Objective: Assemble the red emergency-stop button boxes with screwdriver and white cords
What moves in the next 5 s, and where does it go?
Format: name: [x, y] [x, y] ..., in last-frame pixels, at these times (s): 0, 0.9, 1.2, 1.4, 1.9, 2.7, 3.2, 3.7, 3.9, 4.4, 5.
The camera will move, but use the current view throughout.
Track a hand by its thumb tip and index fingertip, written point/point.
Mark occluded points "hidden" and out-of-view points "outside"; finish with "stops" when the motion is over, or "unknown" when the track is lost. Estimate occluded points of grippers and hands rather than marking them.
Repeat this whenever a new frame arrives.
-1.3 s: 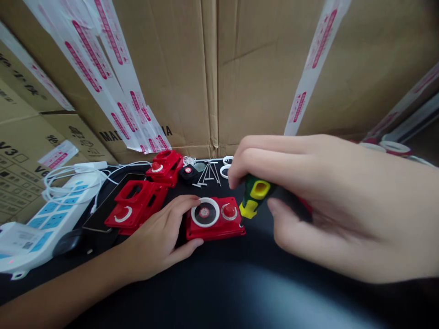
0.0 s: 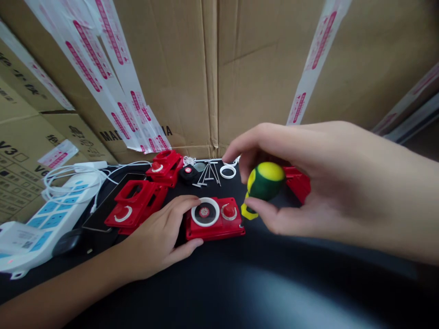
green and yellow screwdriver: [258, 190] [254, 186] [259, 182] [259, 185] [256, 184] [246, 217] [260, 181] [269, 159] [262, 149] [269, 148] [265, 172]
small metal screw: [241, 227] [241, 226] [242, 226] [242, 225] [243, 227] hidden hidden [255, 170] hidden hidden hidden
right hand: [246, 200]/[231, 172] [267, 194]/[236, 178] [234, 183]/[246, 168] [245, 188]/[238, 172] [263, 190]/[235, 177] [240, 234]/[250, 224] [246, 223]/[254, 228] [259, 168]/[260, 171] [254, 154]/[256, 156] [256, 152]/[255, 154] [271, 203]/[265, 206]

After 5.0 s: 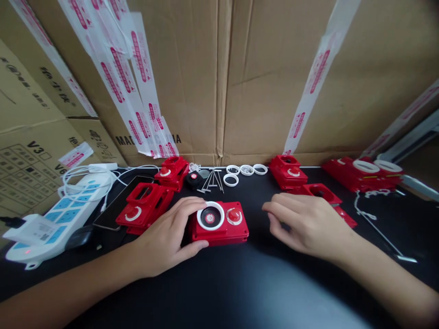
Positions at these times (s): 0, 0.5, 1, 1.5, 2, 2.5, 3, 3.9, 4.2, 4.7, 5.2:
green and yellow screwdriver: [267, 184] [261, 210] stops
red box cover with indicator lamp: [222, 218] [220, 217] [234, 276] [231, 276] [228, 276] [225, 274] stops
red box base with terminal block: [222, 239] [221, 239] [224, 225] [222, 226] [220, 226] [215, 227] stops
white threaded ring: [211, 216] [207, 215] [220, 277] [220, 275] [217, 275] [215, 271] stops
round dark button disc: [210, 218] [210, 218] [210, 218] [210, 218] [210, 218] [210, 218] [214, 195] hidden hidden hidden hidden
black square switch with red label: hidden hidden hidden hidden hidden hidden [210, 220] [210, 220] [206, 214] [205, 199] [193, 173]
left hand: [202, 238]/[206, 207] [199, 235]/[202, 202] [205, 292]/[217, 256] [211, 302]/[214, 262] [214, 294]/[210, 267] [199, 227]/[200, 206] [202, 229]/[203, 200] [201, 233]/[202, 204] [200, 227]/[195, 197] [197, 220]/[186, 186] [188, 226]/[195, 214]
right hand: [271, 212]/[266, 214] [266, 257]/[259, 257] [257, 233]/[246, 223] [253, 253]/[244, 238] [251, 251]/[243, 243] [216, 228]/[211, 217] [213, 202]/[215, 196] unknown

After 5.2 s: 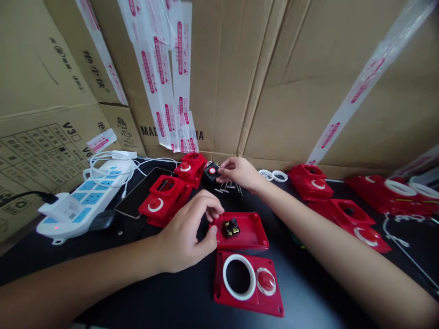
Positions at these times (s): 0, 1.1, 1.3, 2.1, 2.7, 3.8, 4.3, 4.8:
red box cover with indicator lamp: [249, 281] [249, 281] [249, 281] [252, 287] [248, 258] [251, 264] stops
white threaded ring: [239, 277] [239, 277] [239, 277] [241, 281] [238, 251] [243, 260] stops
left hand: [213, 225]/[224, 215] [215, 232]/[229, 234] [215, 233]/[230, 234] [231, 299]/[244, 269] [219, 268]/[242, 245] [227, 282]/[237, 255] [231, 284]/[230, 256] [231, 283]/[235, 255]
right hand: [213, 169]/[213, 166] [257, 176]/[248, 178] [277, 191]/[263, 193] [259, 276]/[276, 285] [258, 231]/[255, 229] [239, 280]/[237, 242] [250, 281]/[234, 243] [243, 278]/[240, 238]

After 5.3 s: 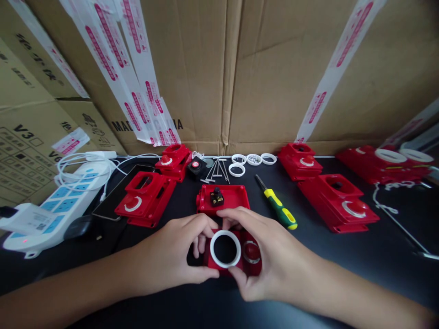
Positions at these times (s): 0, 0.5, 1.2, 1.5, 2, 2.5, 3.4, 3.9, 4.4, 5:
left hand: [215, 273]/[214, 245] [213, 272]/[219, 236] [215, 273]/[213, 231] [217, 277]/[218, 236] [215, 275]/[211, 239] [216, 274]/[210, 243] [215, 273]/[216, 233] [217, 274]/[215, 237] [217, 272]/[212, 242] [216, 270]/[216, 238]
right hand: [234, 267]/[216, 219] [223, 266]/[222, 226] [239, 263]/[216, 234] [227, 271]/[222, 234] [245, 261]/[219, 238] [242, 249]/[220, 228] [244, 261]/[219, 230] [230, 266]/[233, 240] [244, 251]/[228, 237] [241, 261]/[228, 234]

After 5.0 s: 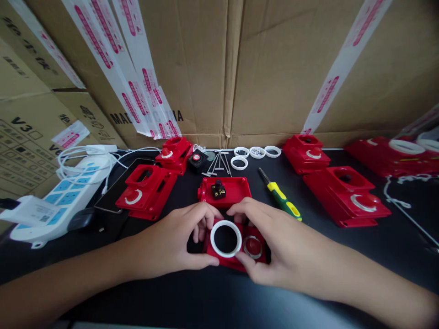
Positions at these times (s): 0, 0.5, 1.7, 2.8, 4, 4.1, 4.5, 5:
red box cover with indicator lamp: [236, 244] [235, 245] [236, 244] [236, 246] [236, 246] [236, 247] [239, 234] [222, 183]
red box base with terminal block: [224, 191] [224, 191] [224, 191] [224, 191] [224, 191] [224, 191] [224, 191] [224, 200]
white threaded ring: [226, 239] [225, 238] [225, 239] [264, 157] [257, 161] stops
left hand: [217, 262]/[217, 232] [217, 261]/[219, 227] [218, 263]/[217, 231] [215, 260]/[220, 230] [215, 260]/[221, 230] [215, 260]/[221, 230] [213, 248]/[216, 217] [204, 206]/[207, 176]
right hand: [242, 254]/[229, 227] [243, 239]/[230, 232] [242, 259]/[222, 236] [259, 162]/[268, 148] [245, 178]/[242, 164] [246, 177]/[246, 163] [259, 169]/[257, 162] [241, 188]/[238, 180]

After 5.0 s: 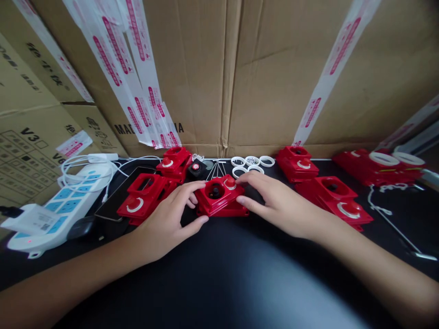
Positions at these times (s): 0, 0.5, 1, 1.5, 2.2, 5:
red box cover with indicator lamp: [221, 192] [225, 205] [228, 212] [209, 217] [180, 201] [176, 199]
red box base with terminal block: [223, 208] [226, 222] [229, 230] [211, 230] [181, 212] [176, 209]
left hand: [204, 214]/[207, 185] [207, 221]/[209, 195] [207, 231]/[210, 197] [206, 320]/[186, 325] [203, 309]/[190, 311] [188, 268]/[199, 273]
right hand: [238, 197]/[236, 189] [237, 225]/[234, 193] [245, 236]/[233, 202] [226, 247]/[213, 186] [186, 230]/[188, 183] unknown

